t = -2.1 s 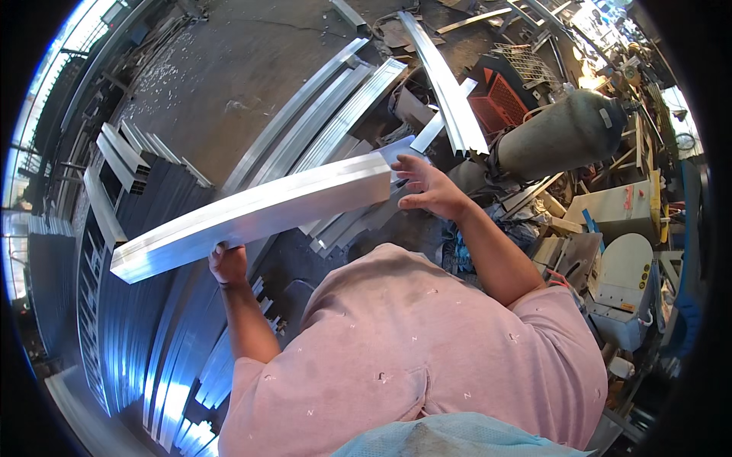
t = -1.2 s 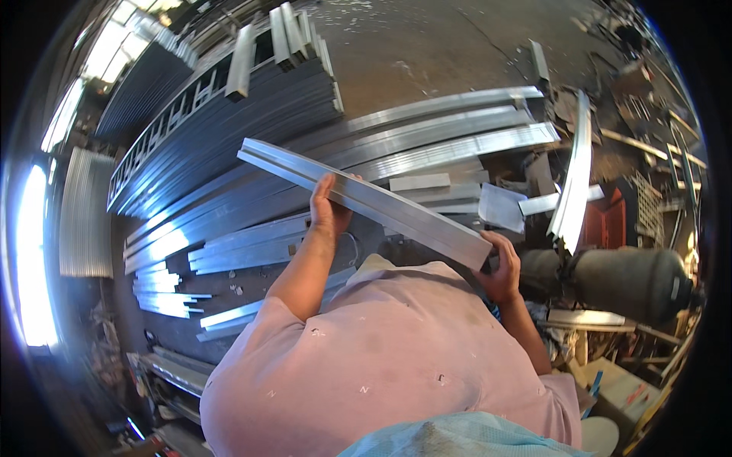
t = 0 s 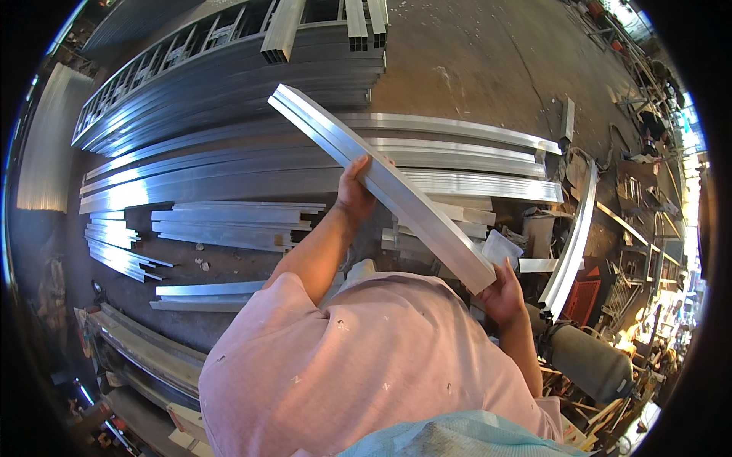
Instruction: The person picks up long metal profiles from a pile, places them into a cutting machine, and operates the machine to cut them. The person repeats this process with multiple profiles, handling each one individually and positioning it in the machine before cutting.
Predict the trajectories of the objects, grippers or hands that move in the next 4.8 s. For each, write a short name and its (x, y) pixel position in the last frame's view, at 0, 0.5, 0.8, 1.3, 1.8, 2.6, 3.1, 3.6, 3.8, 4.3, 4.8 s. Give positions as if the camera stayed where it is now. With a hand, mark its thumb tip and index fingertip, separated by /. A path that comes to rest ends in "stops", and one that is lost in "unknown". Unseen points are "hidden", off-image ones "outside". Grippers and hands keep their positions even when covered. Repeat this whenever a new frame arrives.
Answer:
flat rectangular aluminium tube: (383, 183) (397, 154) (410, 179) (429, 184) (421, 129) (389, 56) (385, 53) (387, 54) (386, 51) (365, 43) (290, 44)
left hand: (363, 157)/(382, 157) (336, 138)/(384, 126) (375, 157)/(397, 148) (403, 156)/(427, 162) (430, 131)/(437, 131) (412, 90)/(416, 75) (362, 21)/(372, 22) (373, 28)/(379, 30) (393, 56)/(395, 54) (383, 61)/(381, 56) (308, 71)/(303, 62)
right hand: (502, 262)/(479, 258) (484, 271)/(506, 240) (484, 289)/(506, 264) (484, 292)/(505, 272) (486, 261)/(510, 243) (446, 204)/(469, 165) (452, 205)/(464, 167) (445, 205)/(453, 170) (439, 188)/(445, 159) (403, 128)/(408, 119) (337, 49)/(343, 54)

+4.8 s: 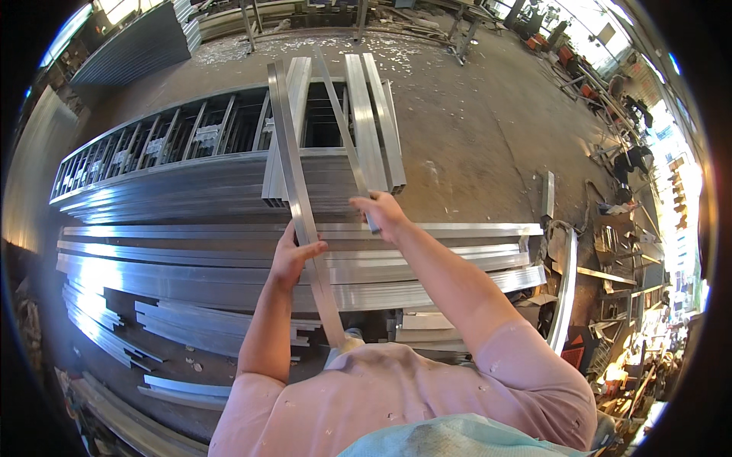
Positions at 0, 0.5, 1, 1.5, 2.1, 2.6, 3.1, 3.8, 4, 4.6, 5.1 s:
flat rectangular aluminium tube: (300, 200) (280, 220) (294, 208) (350, 190) (434, 216) (446, 227) (437, 225) (493, 353) (499, 376) (516, 367) (552, 367)
rectangular aluminium tube: (345, 137) (336, 122) stops
rectangular aluminium tube: hidden hidden hidden (310, 169) (311, 138) (308, 130) (337, 139) stops
left hand: (326, 246)/(315, 224) (303, 275)/(295, 248) (315, 251)/(307, 234) (330, 194)/(325, 187) (320, 144)/(311, 131) (317, 124)/(298, 119) (445, 238)/(445, 228) (502, 295)/(502, 297) (513, 317)/(516, 315) (542, 338)/(550, 336) (566, 387)/(577, 377)
right hand: (351, 203)/(355, 201) (329, 167)/(332, 171) (325, 233)/(345, 203) (364, 278)/(360, 262) (446, 323)/(438, 299) (452, 339)/(451, 310) (454, 358)/(481, 328) (474, 434)/(481, 435) (474, 448)/(481, 448) (437, 446)/(448, 444) (443, 419)/(445, 416)

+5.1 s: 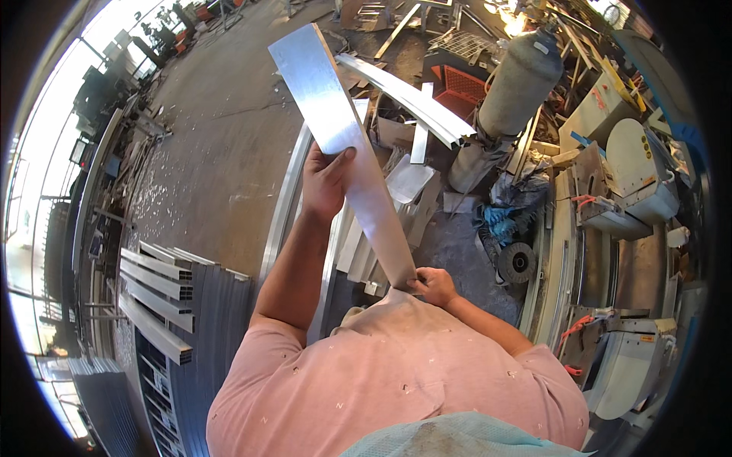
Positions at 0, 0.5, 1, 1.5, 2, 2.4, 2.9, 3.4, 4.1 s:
flat rectangular aluminium tube: (352, 154) (368, 144) (360, 150) (354, 168) (350, 206) (343, 210) (334, 217) (354, 215) (332, 242)
left hand: (350, 151)/(346, 131) (361, 141)/(362, 126) (349, 151)/(354, 138) (335, 162)/(340, 151) (327, 195)/(329, 189) (321, 201)/(326, 195) (312, 204)/(319, 202) (307, 201)/(310, 205) (319, 234)/(321, 237)
right hand: (409, 281)/(412, 275) (404, 273)/(405, 267) (424, 270)/(426, 264) (431, 277)/(436, 272) (445, 278)/(453, 273) (442, 279)/(451, 272) (439, 270)/(447, 267) (452, 236)/(458, 230) (426, 178)/(426, 187)

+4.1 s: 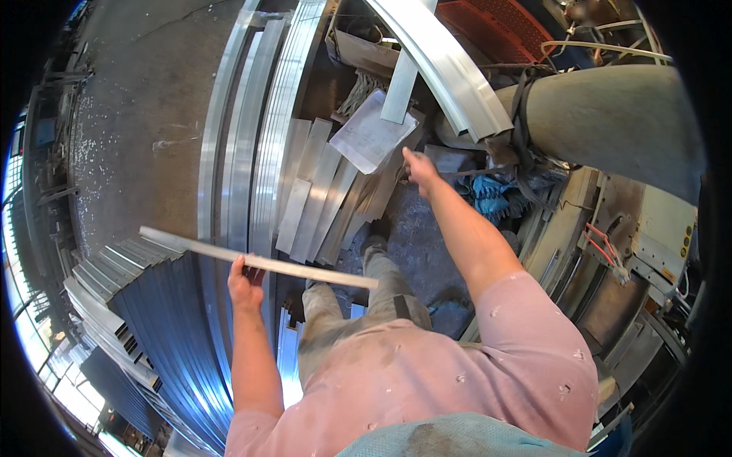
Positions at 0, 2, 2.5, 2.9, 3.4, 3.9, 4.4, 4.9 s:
flat rectangular aluminium tube: (257, 263) (236, 272) (264, 254) (319, 210) (364, 138) (373, 119) (375, 111) (375, 111)
flat aluminium profile piece: (405, 74) (237, 264) (266, 251) (323, 206) (365, 135) (370, 101) (374, 102) hidden
left hand: (238, 257)/(244, 255) (224, 245)/(235, 237) (238, 218)/(252, 205) (321, 195)/(325, 193) (369, 209)/(350, 203) (292, 317)/(278, 317) (327, 273)/(315, 264) (272, 287)/(259, 271)
right hand: (402, 149)/(400, 158) (338, 316)/(334, 303) (348, 335)/(342, 301) (387, 305)/(400, 275) (412, 213)/(421, 201) (408, 158)/(415, 150) (401, 228)/(408, 220) (451, 297)/(450, 300)

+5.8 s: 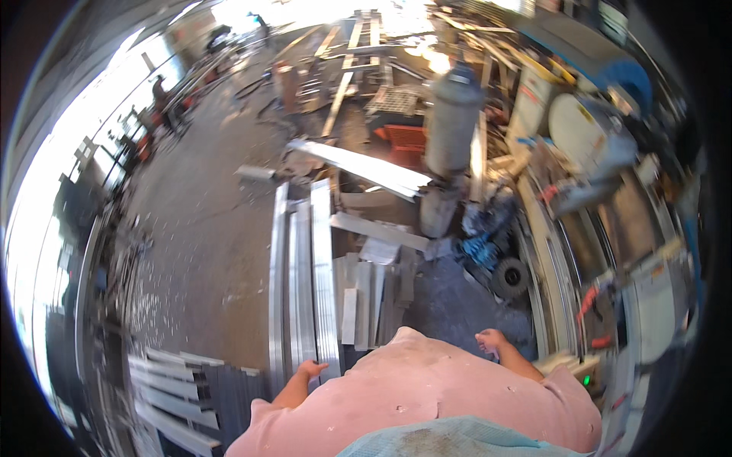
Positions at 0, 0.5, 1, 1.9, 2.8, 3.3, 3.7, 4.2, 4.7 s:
short bundle of aluminium tube offcuts: hidden hidden hidden (612, 320) (631, 321) (519, 256) (421, 268) (368, 283) (366, 297)
left hand: (331, 366)/(317, 365) (361, 332)/(351, 326) (401, 309)/(392, 307) (417, 288)/(404, 289) (431, 310)/(417, 304) (362, 356)/(349, 360) (386, 416)/(384, 422) (485, 398)/(480, 407) (487, 391)/(483, 399)
right hand: (474, 335)/(475, 338) (483, 381)/(479, 390) (484, 398)/(474, 408) (621, 331)/(613, 331) (631, 316)/(624, 316) (537, 245)/(526, 249) (425, 257)/(423, 271) (374, 287)/(381, 290) (383, 318)/(387, 321)

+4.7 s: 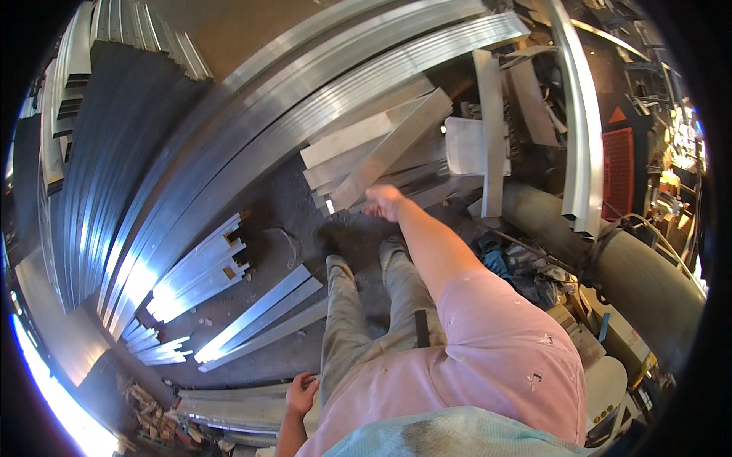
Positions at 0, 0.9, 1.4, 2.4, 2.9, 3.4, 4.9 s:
left hand: (318, 382)/(308, 373) (239, 305)/(241, 308) (257, 332)/(257, 335) (322, 369)/(313, 365) (333, 358)/(325, 354) (310, 362)/(308, 359) (366, 365)/(376, 359)
right hand: (366, 190)/(364, 195) (427, 297)/(430, 290) (471, 271)/(468, 273) (473, 240)/(473, 249) (453, 222)/(456, 229) (383, 238)/(398, 245) (206, 248)/(231, 241)

